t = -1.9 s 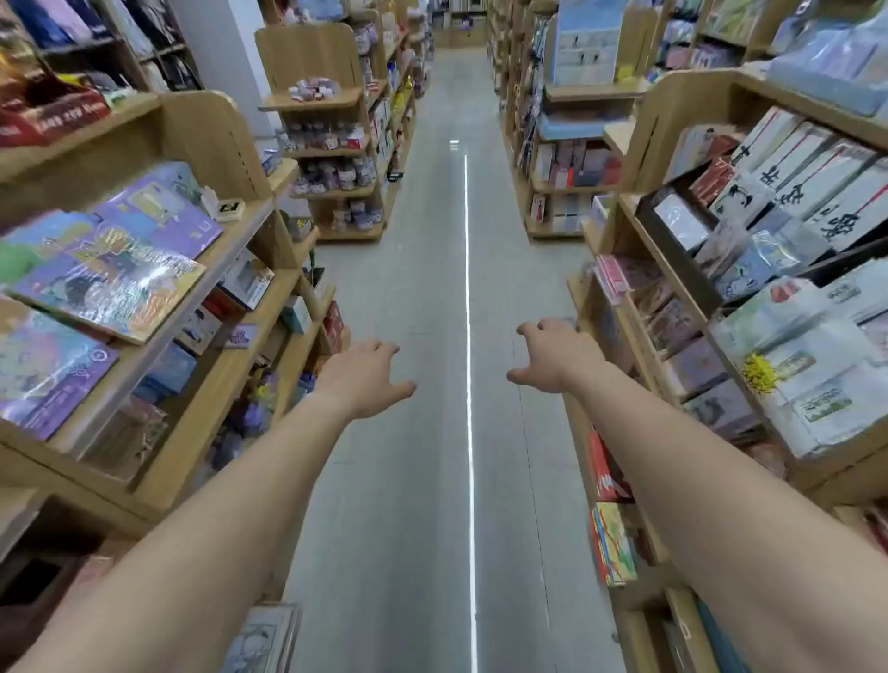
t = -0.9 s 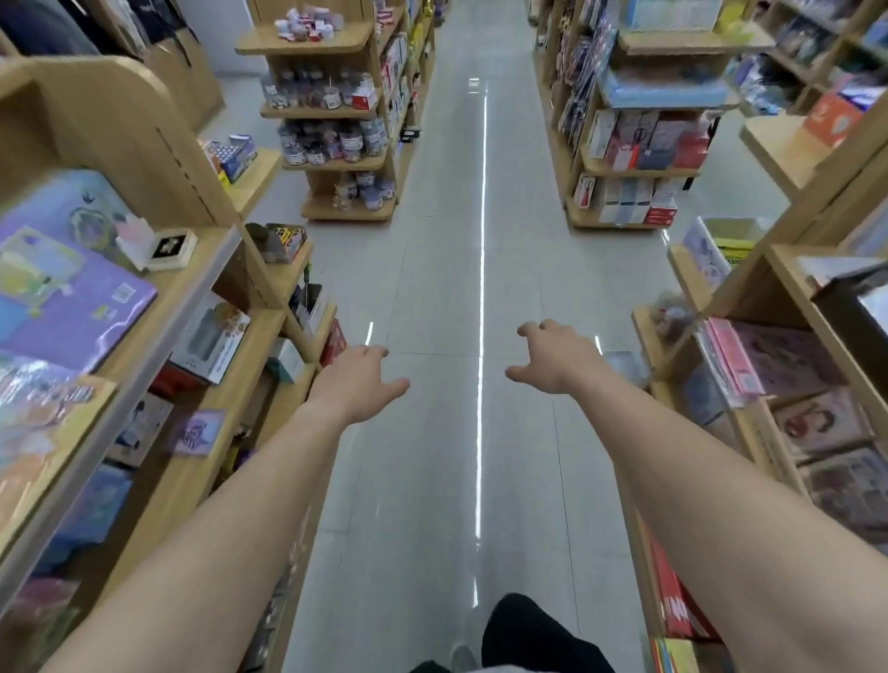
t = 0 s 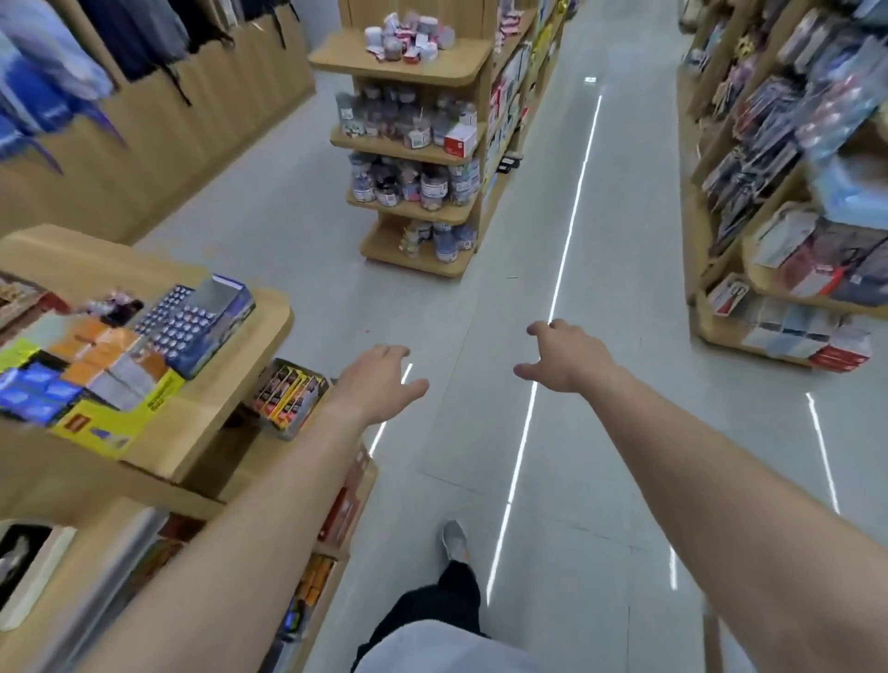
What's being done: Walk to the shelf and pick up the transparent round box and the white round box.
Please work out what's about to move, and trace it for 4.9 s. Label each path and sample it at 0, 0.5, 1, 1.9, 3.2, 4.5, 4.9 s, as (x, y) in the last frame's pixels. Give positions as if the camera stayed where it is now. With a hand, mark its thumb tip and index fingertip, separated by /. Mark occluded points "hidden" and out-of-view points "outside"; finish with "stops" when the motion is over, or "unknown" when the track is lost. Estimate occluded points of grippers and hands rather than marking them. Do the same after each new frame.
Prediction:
transparent round box with white label: hidden (392, 44) (392, 44) (394, 45) (356, 23) stops
white round box with pink sticker: hidden (427, 48) (427, 48) (427, 50) (366, 19) stops
transparent round box with pink sticker: hidden hidden (413, 19) (413, 19) (413, 19) (413, 16) (442, 13)
left hand: (425, 380)/(404, 347) (412, 203)/(397, 192) (376, 94)/(362, 88) (397, 53)/(390, 42) (362, 26)/(366, 25) (391, 8)/(395, 7) (429, 25)/(436, 18)
right hand: (515, 366)/(532, 327) (463, 197)/(477, 181) (414, 83)/(423, 76) (419, 54)/(428, 47) (383, 25)/(389, 22) (404, 15)/(416, 9) (432, 14)/(445, 5)

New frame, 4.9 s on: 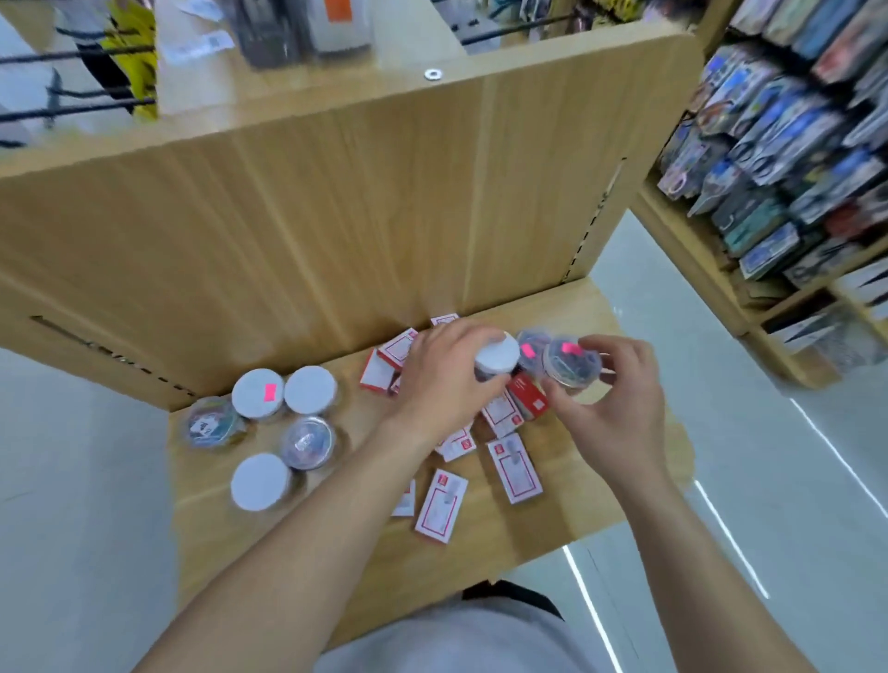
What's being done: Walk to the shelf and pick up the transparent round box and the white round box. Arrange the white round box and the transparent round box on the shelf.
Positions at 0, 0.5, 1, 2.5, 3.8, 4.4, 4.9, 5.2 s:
white round box: (495, 354) (272, 567) (264, 502) (249, 506) stops
transparent round box with pink sticker: (570, 362) (329, 499) (306, 476) stops
transparent round box with pink sticker: (533, 351) (533, 351) (533, 351) (301, 541) (294, 538) stops
flat red and white small box: hidden hidden hidden hidden (452, 510) (449, 507) (520, 493) (522, 485)
left hand: (509, 374)/(501, 334) (297, 592)/(264, 577) (310, 503)/(280, 479) (290, 582)/(269, 533) (451, 470)/(442, 443) (454, 549)/(441, 528) (524, 527)/(512, 475) (518, 510)/(507, 471)
right hand: (545, 378)/(578, 344) (329, 537)/(317, 497) (455, 390)/(458, 372) (301, 557)/(312, 518) (543, 469)/(552, 412) (536, 502)/(548, 451) (576, 469)/(573, 418) (559, 492)/(554, 436)

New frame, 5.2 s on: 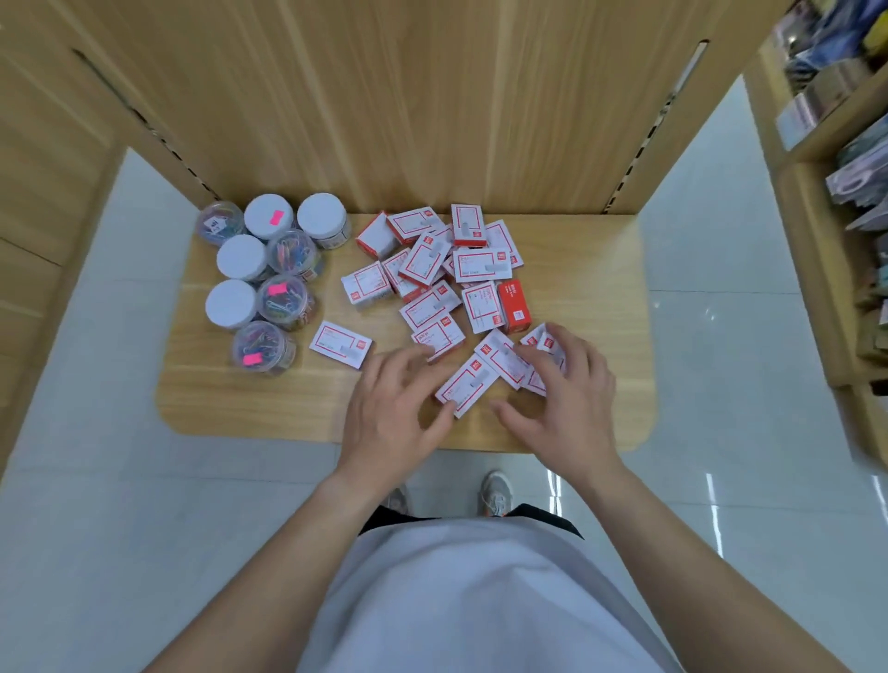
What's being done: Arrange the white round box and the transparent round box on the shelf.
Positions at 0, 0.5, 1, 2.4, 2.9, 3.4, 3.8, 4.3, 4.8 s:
thick red and white small box: hidden hidden hidden (289, 378) (275, 392) stops
thick red and white small box: (513, 304) (513, 304) (515, 303) (326, 370) (310, 370) (310, 370) (323, 357) (313, 363) (313, 363)
thick red and white small box: (483, 307) (483, 307) hidden (366, 400) (337, 390) (353, 390) stops
flat red and white small box: (483, 264) (483, 264) (483, 264) (483, 264) (483, 264) (483, 264) (483, 264) (487, 269) (572, 289)
flat red and white small box: (340, 344) (340, 344) (340, 344) (340, 344) (324, 344) (422, 348) (435, 349) stops
left hand: (449, 399)/(453, 360) (397, 369)/(395, 349) (443, 330)/(431, 310) (300, 370)/(299, 359) (288, 422)/(275, 380) (319, 410)/(295, 375) (335, 382)/(325, 356) (419, 300)/(411, 288) (409, 313)/(409, 277)
right hand: (495, 400)/(518, 353) (507, 379)/(533, 351) (501, 322)/(516, 290) (367, 416)/(362, 392) (328, 395)/(331, 354) (426, 383)/(429, 357) (445, 371)/(444, 335) (492, 308)/(485, 276) (463, 331)/(455, 305)

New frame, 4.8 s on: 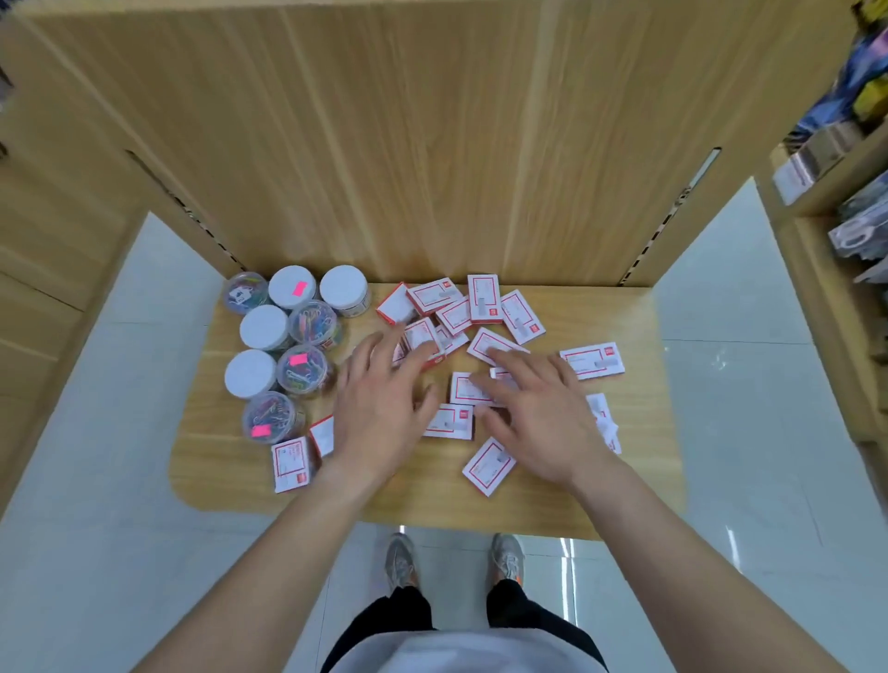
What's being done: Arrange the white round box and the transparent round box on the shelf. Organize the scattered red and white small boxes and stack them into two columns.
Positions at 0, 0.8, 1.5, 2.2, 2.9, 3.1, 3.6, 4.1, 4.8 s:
thick red and white small box: hidden (365, 371) (350, 383) (334, 394) stops
thick red and white small box: (397, 305) (397, 305) (375, 314) (371, 320) stops
flat red and white small box: (434, 294) (434, 294) (438, 319) (485, 313) stops
flat red and white small box: (583, 445) (583, 445) (583, 445) (583, 445) (591, 452) (598, 467) (561, 463) (574, 471) (515, 488)
flat red and white small box: (490, 465) (490, 465) (490, 465) (490, 465) (498, 461) (498, 460) (496, 488) (499, 488) (511, 494)
left hand: (428, 386)/(429, 349) (359, 401)/(358, 375) (400, 363)/(391, 333) (481, 369)/(488, 333) (486, 463)/(492, 422) (495, 497)/(484, 477) (477, 518)/(485, 501) (478, 511)/(484, 494) (459, 439)/(465, 419)
right hand: (483, 406)/(474, 377) (396, 384)/(393, 355) (434, 366)/(437, 333) (537, 349)/(548, 306) (575, 482)/(604, 423) (584, 500)/(614, 444) (567, 501)/(560, 453) (577, 497)/(582, 448) (537, 515)/(536, 472)

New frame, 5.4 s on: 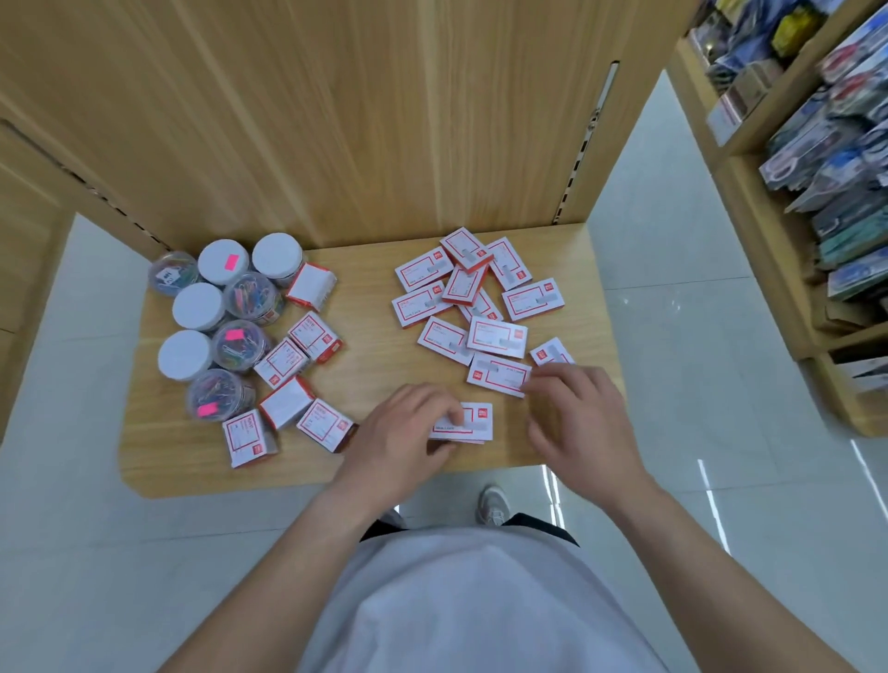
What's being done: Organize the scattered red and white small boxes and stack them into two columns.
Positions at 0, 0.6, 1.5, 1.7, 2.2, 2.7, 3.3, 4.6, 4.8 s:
flat red and white small box: (533, 298) (533, 298) (533, 298) (533, 298) (533, 298) (533, 298) (531, 298) (603, 348) (585, 337)
flat red and white small box: (445, 340) (445, 340) (445, 340) (445, 340) (445, 340) (445, 340) (445, 340) (542, 331) (539, 339)
flat red and white small box: (497, 337) (497, 337) (497, 337) (497, 337) (497, 337) (499, 339) (486, 409) stops
flat red and white small box: (463, 420) (426, 359) stops
flat red and white small box: (498, 375) (487, 403) (475, 422) (475, 423) (466, 428) (469, 417) (469, 417) hidden hidden
flat red and white small box: (552, 354) (552, 354) (541, 400) (540, 403) (511, 412) (469, 416) (474, 393) hidden hidden
flat red and white small box: (466, 437) (429, 375) hidden hidden hidden hidden hidden hidden hidden
left hand: (453, 452)/(452, 425) (425, 387)/(411, 366) (478, 441)/(476, 412) (463, 444)/(471, 411) (471, 454)/(453, 398) (458, 445)/(452, 424) (433, 393)/(422, 381) (563, 351)/(528, 322) (513, 309)/(493, 301)
right hand: (534, 422)/(527, 390) (497, 436)/(497, 407) (555, 425)/(542, 405) (561, 433)/(523, 391) (534, 435)/(517, 392) (526, 368)/(519, 346) (546, 352)/(534, 317) (599, 369)/(611, 340) (580, 356)/(591, 331)

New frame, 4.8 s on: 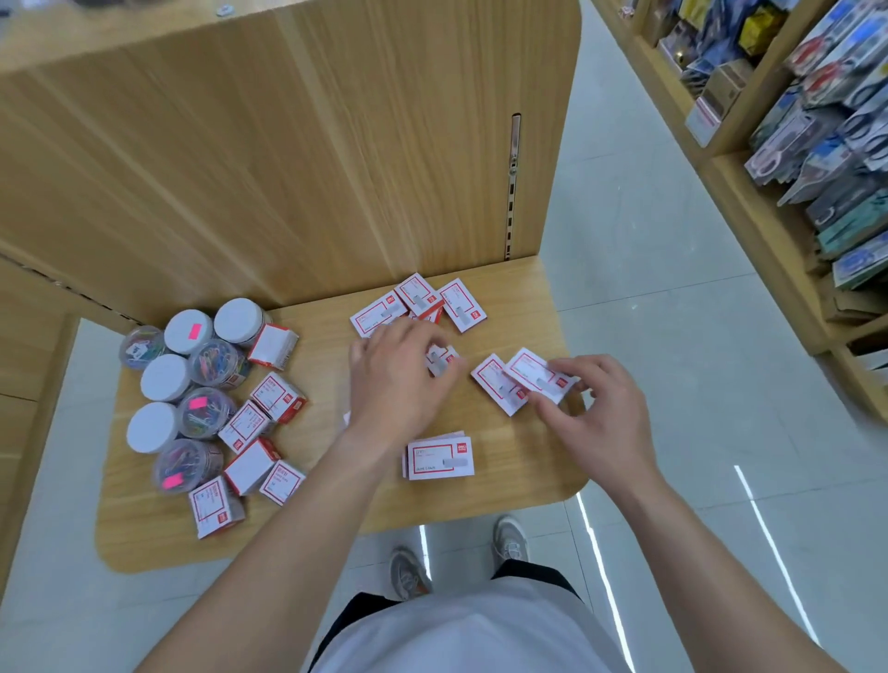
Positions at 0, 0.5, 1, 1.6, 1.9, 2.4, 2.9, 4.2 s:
flat red and white small box: (419, 329) (417, 334) (491, 384) (494, 389) (517, 406) (456, 451) stops
flat red and white small box: (377, 348) (377, 348) (377, 348) (377, 348) (377, 348) (377, 348) (379, 345) (451, 365)
flat red and white small box: (540, 375) (498, 394) (503, 402) (496, 406) (516, 425) hidden hidden hidden
flat red and white small box: (441, 359) (441, 359) (441, 359) (441, 359) (441, 359) (441, 359) (427, 348) (444, 350)
flat red and white small box: (440, 458) (440, 458) (440, 458) (442, 457) (440, 424) (429, 417) stops
left hand: (461, 354)/(444, 347) (421, 351)/(407, 337) (476, 407)/(478, 391) (424, 480)/(416, 459) (429, 452)/(413, 434) (381, 441)/(377, 425) (379, 361)/(359, 345) (377, 338)/(372, 321)
right hand: (535, 396)/(545, 369) (517, 420)/(503, 385) (517, 433)/(514, 377) (516, 424)/(519, 398) (538, 442)/(540, 415) (479, 473)/(469, 441) (425, 367)/(439, 342) (475, 312)/(476, 302)

